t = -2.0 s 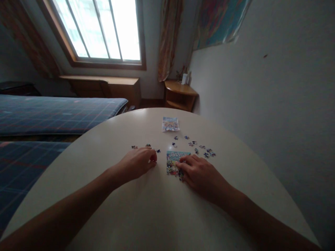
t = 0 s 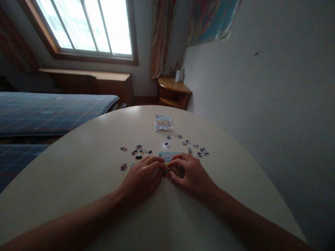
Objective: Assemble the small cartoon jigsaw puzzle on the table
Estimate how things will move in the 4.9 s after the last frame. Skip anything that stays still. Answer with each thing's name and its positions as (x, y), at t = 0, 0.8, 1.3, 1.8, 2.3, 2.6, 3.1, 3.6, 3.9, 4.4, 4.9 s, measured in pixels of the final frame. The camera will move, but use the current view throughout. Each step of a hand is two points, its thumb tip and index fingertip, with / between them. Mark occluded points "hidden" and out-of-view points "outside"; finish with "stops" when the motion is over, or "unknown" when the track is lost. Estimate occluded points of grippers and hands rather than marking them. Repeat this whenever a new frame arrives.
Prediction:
partly assembled cartoon puzzle: (172, 165) (171, 165) (170, 164) (170, 163) (170, 163) (168, 159) (164, 152) (164, 160) (165, 160) (167, 167) (166, 164)
left hand: (160, 170)/(166, 170) (161, 176)/(168, 175) (160, 176)/(167, 174) (159, 174)/(167, 172) (160, 175)/(167, 172) (159, 171)/(164, 168) (158, 171)/(163, 157) (159, 173)/(164, 163) (158, 174)/(165, 161) (159, 176)/(163, 159) (159, 174)/(161, 158)
right hand: (171, 173)/(167, 167) (176, 167)/(169, 160) (173, 170)/(169, 168) (172, 172)/(167, 171) (174, 172)/(167, 170) (182, 164)/(174, 156) (178, 159)/(172, 156) (176, 161)/(171, 159) (169, 168)/(168, 151) (176, 181)/(169, 158) (174, 176)/(169, 157)

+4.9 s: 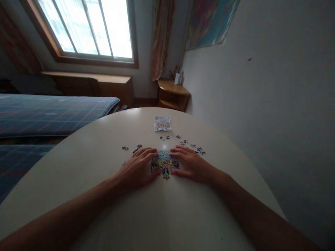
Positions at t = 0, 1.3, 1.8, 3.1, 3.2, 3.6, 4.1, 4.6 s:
blue and pink jigsaw piece: hidden hidden hidden hidden hidden (181, 148) (171, 155) (165, 160)
left hand: (158, 171)/(160, 156) (144, 149)/(147, 147) (144, 150)/(146, 149) (144, 150)/(146, 146) (144, 150)/(146, 146) (154, 167)/(161, 165) (158, 165)/(163, 157) (162, 164)/(163, 160)
right hand: (173, 173)/(168, 155) (183, 157)/(179, 146) (190, 147)/(187, 144) (183, 150)/(181, 147) (184, 151)/(181, 148) (182, 151)/(180, 149) (171, 155)/(170, 153) (166, 162)/(165, 160)

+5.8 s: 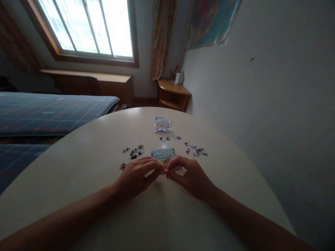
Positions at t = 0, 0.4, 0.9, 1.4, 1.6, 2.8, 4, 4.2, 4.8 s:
blue and pink jigsaw piece: (165, 169) (157, 178) (163, 171) (163, 169) (163, 169) (156, 177) stops
left hand: (161, 171)/(163, 172) (154, 161)/(156, 160) (158, 168)/(159, 165) (159, 166)/(160, 169) (159, 166)/(162, 167) (151, 167)/(158, 162) (125, 149)/(126, 146) (126, 149)/(128, 150) (127, 150)/(131, 148)
right hand: (165, 171)/(168, 171) (160, 195)/(155, 182) (165, 170)/(163, 174) (164, 173)/(162, 166) (164, 173)/(164, 167) (166, 191)/(157, 181) (167, 188)/(158, 174) stops

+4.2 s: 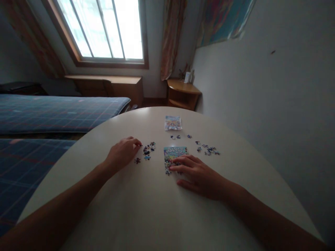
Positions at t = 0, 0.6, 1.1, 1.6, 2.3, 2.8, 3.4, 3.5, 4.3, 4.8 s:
dark reddish patterned jigsaw piece: (140, 146) (142, 146) (159, 152) (174, 166) (174, 166) (172, 168) (172, 168) (172, 168) hidden hidden
left hand: (139, 146)/(141, 147) (140, 146)/(144, 145) (157, 155)/(157, 151) (173, 169)/(171, 166) (170, 168)/(174, 165) (168, 169)/(174, 168) (161, 167)/(171, 165) (163, 168)/(171, 165) (170, 174)/(178, 172) (170, 174)/(177, 172)
right hand: (178, 183)/(170, 170) (179, 182)/(170, 170) (179, 182)/(169, 169) (175, 175)/(173, 165) (177, 173)/(175, 167) (177, 174)/(173, 169) (178, 175)/(174, 168) (178, 175)/(174, 168) (183, 176)/(177, 167) (184, 176)/(177, 167)

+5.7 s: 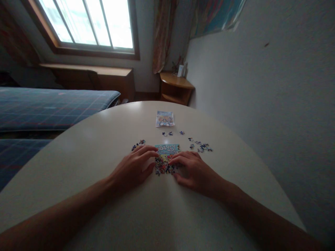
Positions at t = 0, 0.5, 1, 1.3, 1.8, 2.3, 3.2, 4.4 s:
purple and white jigsaw piece: (192, 146) (192, 146) (192, 146) (192, 146) (192, 146) (187, 156) (187, 157) (175, 169)
left hand: (153, 162)/(160, 157) (153, 164)/(160, 158) (158, 168)/(162, 159) (157, 167)/(161, 159) (155, 165)/(160, 157) (157, 169)/(164, 162) (158, 171)/(167, 166) (158, 171)/(167, 167)
right hand: (176, 175)/(169, 166) (176, 175)/(169, 166) (195, 145)/(191, 141) (206, 139)/(200, 136) (198, 142)/(196, 141) (189, 158)/(189, 156) (189, 159)/(186, 157) (177, 169)/(175, 169)

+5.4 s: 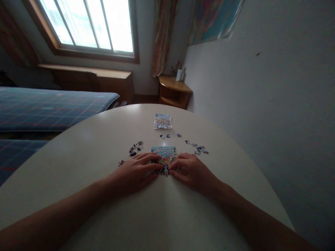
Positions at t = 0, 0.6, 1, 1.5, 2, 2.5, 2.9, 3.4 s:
left hand: (155, 174)/(164, 168) (156, 174)/(164, 168) (156, 174)/(164, 168) (155, 175)/(163, 169) (144, 155)/(146, 150) (125, 160)/(123, 158) (130, 162)/(131, 161) (128, 155)/(129, 155)
right hand: (171, 172)/(170, 172) (173, 173)/(171, 175) (173, 174)/(171, 175) (174, 177)/(172, 179) (174, 174)/(171, 175) (177, 163)/(171, 160) stops

